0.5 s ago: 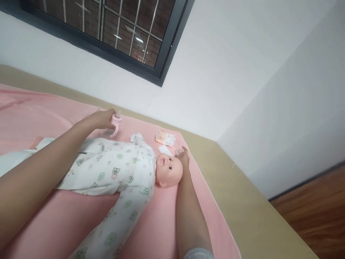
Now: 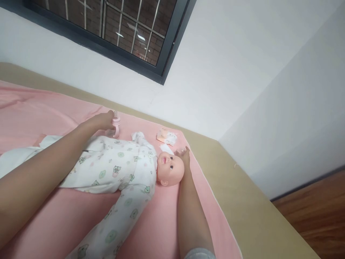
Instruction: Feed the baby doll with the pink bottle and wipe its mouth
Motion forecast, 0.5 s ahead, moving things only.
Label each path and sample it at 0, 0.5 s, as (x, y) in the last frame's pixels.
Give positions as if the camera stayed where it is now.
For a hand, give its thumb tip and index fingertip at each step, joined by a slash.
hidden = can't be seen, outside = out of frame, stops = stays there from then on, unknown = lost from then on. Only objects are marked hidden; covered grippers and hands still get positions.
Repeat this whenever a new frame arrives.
left hand: (115, 129)/(113, 119) (111, 125)/(106, 106)

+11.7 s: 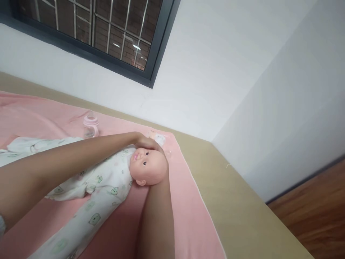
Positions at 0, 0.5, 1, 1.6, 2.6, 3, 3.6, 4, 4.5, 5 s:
white tissue: hidden hidden (152, 150) (154, 141) (133, 142) (133, 142) (127, 158) (133, 162) (132, 160) (135, 158)
left hand: (159, 155)/(160, 162) (163, 159)/(161, 166) (146, 140)/(146, 141) (135, 136)/(137, 132) (132, 140)/(131, 144) (136, 142)/(138, 143) (137, 154)/(138, 156) (138, 161)/(143, 162) (136, 158)/(140, 159) (139, 155)/(143, 155)

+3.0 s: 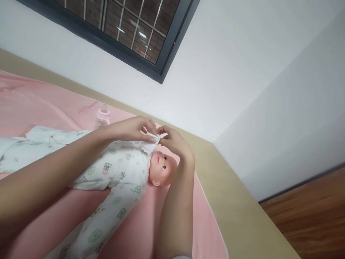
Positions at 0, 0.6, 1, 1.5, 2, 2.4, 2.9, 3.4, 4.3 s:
white tissue: (153, 142) (147, 157) (150, 161) (149, 158) (151, 156) (151, 155) (154, 159) (154, 156) (149, 156)
left hand: (157, 142)/(156, 143) (156, 154)/(155, 155) (154, 160)/(157, 161) (151, 157)/(155, 157) (154, 153)/(157, 154) (154, 152)/(158, 153) (156, 155)/(163, 158) (156, 153)/(160, 153) (151, 154)/(155, 156)
right hand: (156, 141)/(154, 136) (171, 138)/(168, 137) (170, 146)/(165, 145) (167, 147)/(165, 147) stops

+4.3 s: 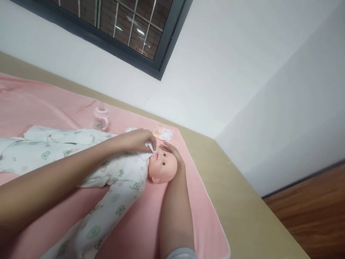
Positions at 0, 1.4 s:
white tissue: (148, 153) (150, 139)
left hand: (150, 151)/(154, 153) (152, 137)/(156, 137)
right hand: (166, 145)/(165, 144) (178, 136)/(174, 137)

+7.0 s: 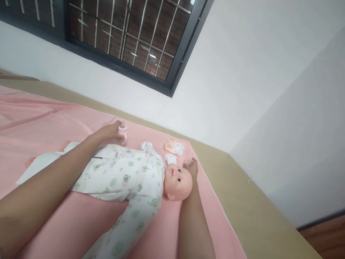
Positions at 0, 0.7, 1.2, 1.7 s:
pink baby bottle: (121, 134) (141, 129) (153, 139) (157, 140)
clear bottle cap: (188, 163) (192, 138) (168, 131) (169, 132)
left hand: (124, 139)/(122, 129) (142, 133)/(144, 122) (157, 148)/(162, 128) (162, 149)/(164, 127)
right hand: (185, 164)/(191, 159) (189, 141)/(194, 131) (162, 141)/(168, 120) (156, 143)/(176, 115)

